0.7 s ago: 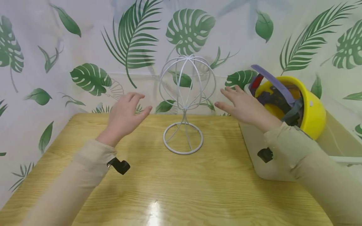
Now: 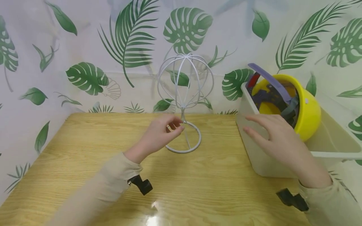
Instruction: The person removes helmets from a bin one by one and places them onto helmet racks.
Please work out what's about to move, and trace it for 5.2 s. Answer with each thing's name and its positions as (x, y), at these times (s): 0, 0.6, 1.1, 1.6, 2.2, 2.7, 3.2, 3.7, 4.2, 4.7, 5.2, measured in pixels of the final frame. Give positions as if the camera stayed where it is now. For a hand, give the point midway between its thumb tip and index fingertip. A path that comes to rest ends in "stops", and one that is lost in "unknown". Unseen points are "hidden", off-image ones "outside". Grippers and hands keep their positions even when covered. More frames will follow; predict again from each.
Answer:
yellow hard hat: (287, 107) (287, 107) (287, 107) (287, 107) (287, 107) (292, 112) (296, 113) (299, 110) (308, 93) (315, 62) (281, 50)
left hand: (188, 125) (219, 126) (240, 120) (279, 118) (301, 126) (301, 128) (295, 125) (276, 110) (272, 87) (261, 64) (229, 56)
right hand: (244, 122) (290, 138) (327, 140) (323, 143) (323, 143) (324, 144) (324, 145) (320, 136) (318, 136) (315, 132) (316, 135)

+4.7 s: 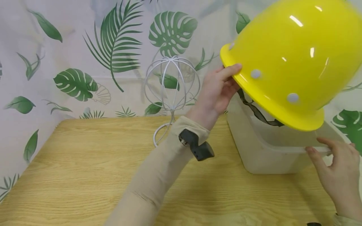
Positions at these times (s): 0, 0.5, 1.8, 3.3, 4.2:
yellow hard hat: (294, 63) (256, 50) (170, 47) (171, 76) (169, 76)
left hand: (243, 67) (206, 58) (141, 72) (151, 100) (152, 104)

